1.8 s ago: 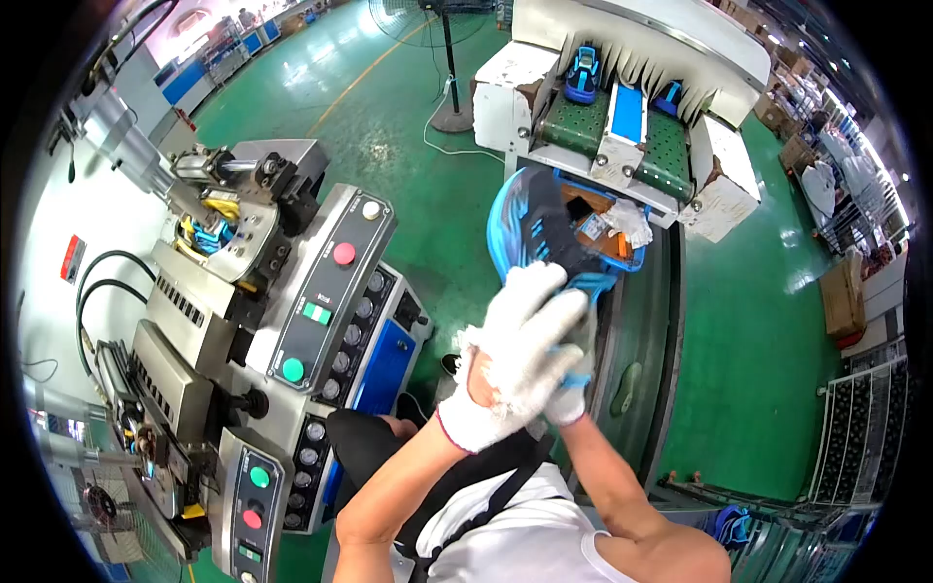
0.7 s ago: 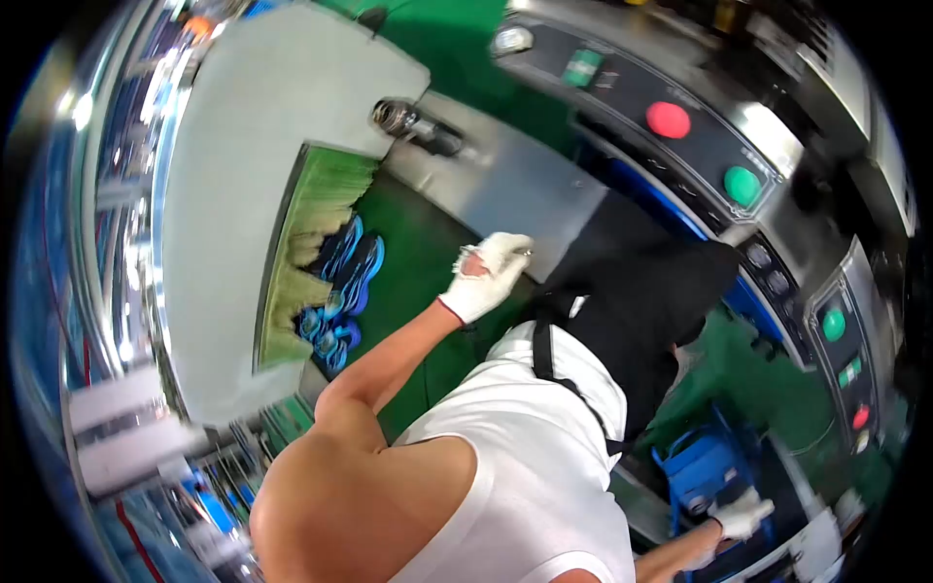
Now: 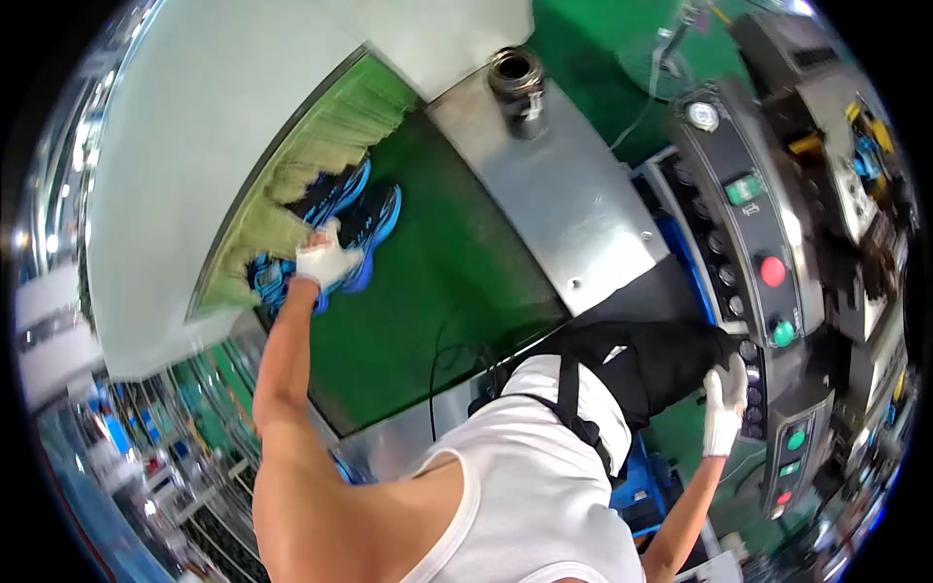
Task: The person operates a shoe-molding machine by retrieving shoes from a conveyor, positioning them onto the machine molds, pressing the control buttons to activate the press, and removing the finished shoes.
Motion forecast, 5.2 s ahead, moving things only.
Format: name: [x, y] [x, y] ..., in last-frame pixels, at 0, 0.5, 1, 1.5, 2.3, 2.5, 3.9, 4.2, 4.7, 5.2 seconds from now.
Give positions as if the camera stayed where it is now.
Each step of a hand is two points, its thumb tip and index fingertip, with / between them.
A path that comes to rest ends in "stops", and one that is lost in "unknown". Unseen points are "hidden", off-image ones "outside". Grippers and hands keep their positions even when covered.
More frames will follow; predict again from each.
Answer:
black and blue sneaker: [866, 157] [866, 157] [856, 173] [889, 169] [572, 184] [577, 179] outside outside hidden hidden
black and blue sneaker: [364, 233] [732, 374] [785, 471] [771, 435] [842, 149] [837, 152] [868, 132] stops
left hand: [360, 254]/[338, 224] [644, 318]/[676, 254] [859, 186]/[866, 138] unknown
right hand: [712, 376]/[735, 357] [693, 338]/[677, 323] [740, 473]/[749, 447] [728, 466]/[728, 446] [850, 145]/[853, 154] [843, 143]/[846, 148] [654, 562]/[658, 581] outside outside [714, 446]/[725, 440]

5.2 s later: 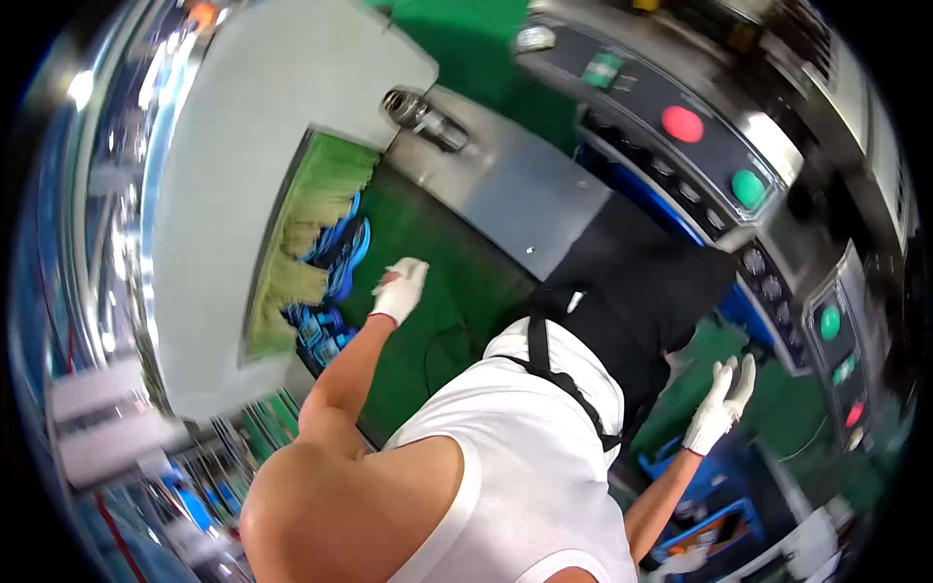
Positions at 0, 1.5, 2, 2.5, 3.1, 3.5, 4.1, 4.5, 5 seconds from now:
black and blue sneaker: hidden hidden [906, 265] hidden [731, 289] [728, 264] [701, 324] [727, 581] outside
black and blue sneaker: [321, 335] [775, 430] [737, 428] [764, 441] hidden [902, 250] hidden hidden hidden
left hand: [423, 273]/[421, 274] [815, 389]/[863, 371] unknown
right hand: [734, 370]/[752, 363] [710, 411]/[742, 385] [715, 464]/[696, 462] [730, 461]/[724, 464] unknown

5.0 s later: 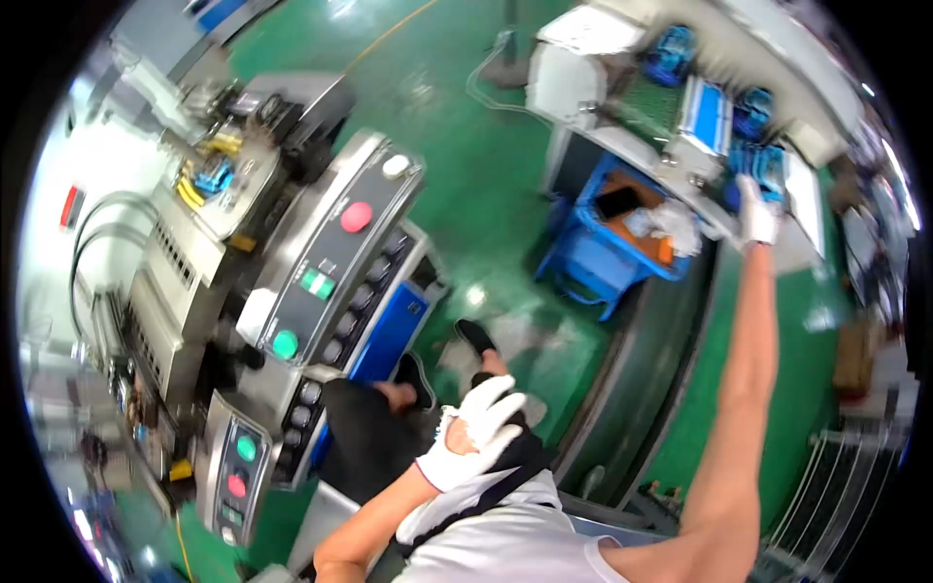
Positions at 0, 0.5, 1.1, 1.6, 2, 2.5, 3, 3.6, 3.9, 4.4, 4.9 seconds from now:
black and blue sneaker: [138, 406] [138, 406] [138, 406] [138, 406] [138, 406] [162, 398] [222, 556] [295, 569] [285, 561] [292, 570] [293, 553]
black and blue sneaker: hidden outside outside outside [236, 458] [318, 405] [187, 459] [159, 409] [163, 398] [145, 417] [145, 417]
left hand: [514, 432]/[521, 401] [351, 537]/[344, 535] outside [320, 581]/[294, 562] [169, 458]/[149, 446] [147, 383]/[137, 385] [252, 569]/[229, 569] [346, 566]/[327, 567] [341, 561]/[321, 561] [332, 559]/[310, 556] [263, 539]/[282, 532]
right hand: [737, 178]/[752, 179] [613, 257]/[623, 241] [409, 362]/[402, 327] [293, 526]/[306, 526] [299, 450]/[288, 423] [387, 411]/[368, 396] [231, 463]/[231, 447] [154, 407]/[151, 397] [152, 395]/[152, 387] [180, 504]/[153, 468] [320, 548]/[274, 498]

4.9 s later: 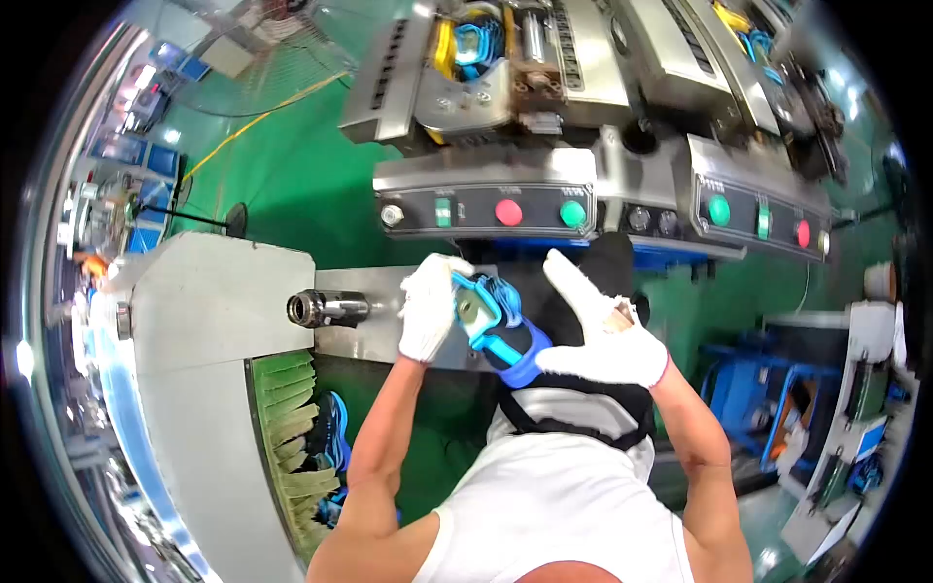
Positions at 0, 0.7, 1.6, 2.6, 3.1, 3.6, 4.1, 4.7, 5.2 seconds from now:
black and blue sneaker: [493, 324] [840, 436] hidden hidden [894, 395] stops
black and blue sneaker: [760, 52] [760, 52] [760, 52] [760, 52] [760, 52] [760, 52] [757, 89] [639, 304] [607, 279]
black and blue sneaker: hidden hidden [358, 513] [375, 449] [600, 292] [743, 332] [740, 332] [806, 138] [732, 82]
left hand: [445, 262]/[465, 279] [775, 441]/[822, 425] [423, 419]/[416, 419] [382, 450]/[373, 449] [622, 333]/[636, 296] [763, 98]/[745, 58] [757, 52]/[752, 43] [635, 304]/[658, 294] [591, 304]/[623, 289]
right hand: [541, 356]/[554, 263] [818, 440]/[823, 442] [737, 326]/[746, 322] [526, 322]/[516, 279] [601, 337]/[619, 294] [721, 376]/[711, 375] [717, 378]/[714, 390] [812, 168]/[819, 174] [715, 71]/[732, 74]

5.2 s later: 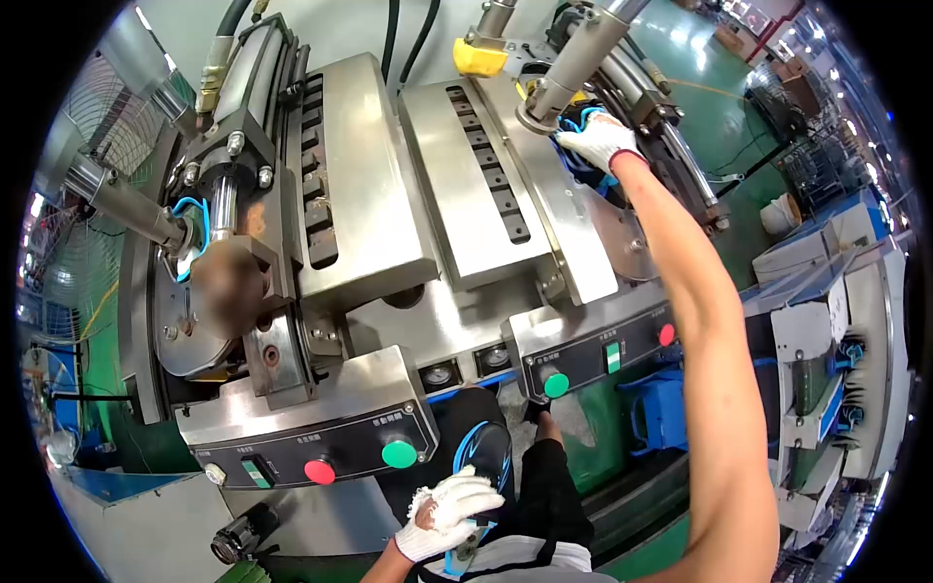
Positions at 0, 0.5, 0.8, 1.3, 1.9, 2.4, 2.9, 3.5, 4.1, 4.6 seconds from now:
black and blue sneaker: [478, 488] [478, 514] [503, 530] [783, 526] hidden hidden hidden hidden hidden hidden
black and blue sneaker: [189, 233] [189, 233] [189, 233] [189, 233] [189, 233] [189, 233] [189, 233] [189, 233] [252, 254] [179, 496]
black and blue sneaker: [588, 146] [623, 121] stops
black and blue sneaker: hidden hidden hidden hidden hidden outside outside [427, 534] [564, 483] [454, 468]
left hand: [469, 523]/[497, 500] [471, 522]/[484, 504] [493, 512]/[505, 494] outside [566, 527]/[573, 511] outside outside [306, 577]/[275, 548] [264, 217]/[227, 193] [197, 518]/[153, 497]
right hand: [562, 140]/[585, 128] [503, 393]/[533, 334] [552, 469]/[598, 407] [744, 552]/[755, 541] [814, 438]/[816, 446] [619, 458]/[637, 439] [518, 471]/[522, 438] [467, 502]/[433, 501] [594, 532]/[587, 476] [510, 516]/[506, 491]

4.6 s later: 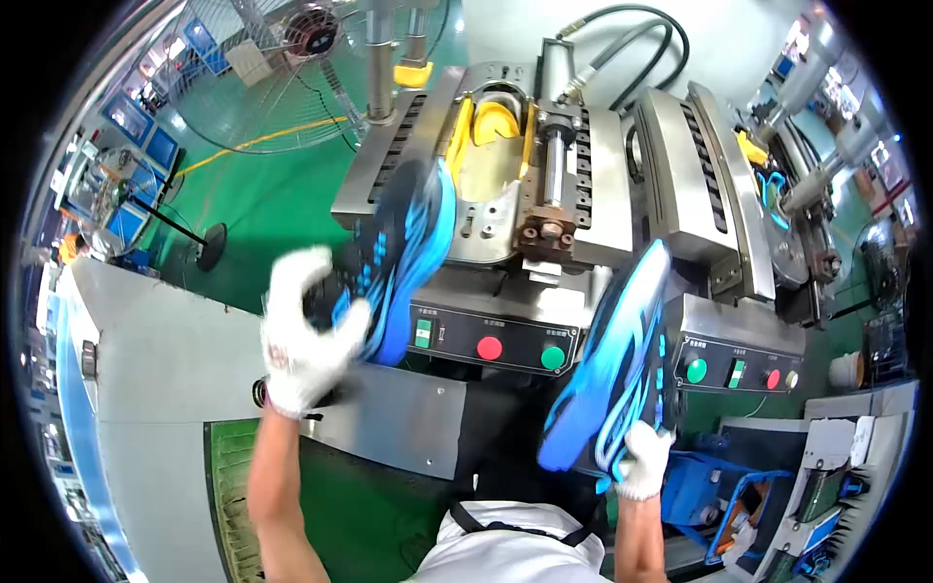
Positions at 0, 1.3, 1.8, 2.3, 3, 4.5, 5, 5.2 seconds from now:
black and blue sneaker: [386, 265] [373, 421] [556, 477] [802, 528] [846, 492] stops
black and blue sneaker: [612, 367] [489, 136] stops
black and blue sneaker: hidden hidden hidden hidden hidden [329, 523] [518, 453] [623, 433]
left hand: [358, 307]/[329, 258] [392, 443]/[378, 415] [537, 445]/[533, 441] [701, 557]/[745, 543] [589, 467]/[600, 443] [316, 519]/[311, 517] [536, 463]/[536, 459] [653, 501]/[660, 492]
right hand: [626, 430]/[627, 412] [457, 368]/[471, 300] [533, 532]/[562, 460] [779, 530]/[786, 532] [807, 481]/[813, 493] [442, 490]/[431, 450] [543, 497]/[562, 466] [608, 490]/[626, 464]

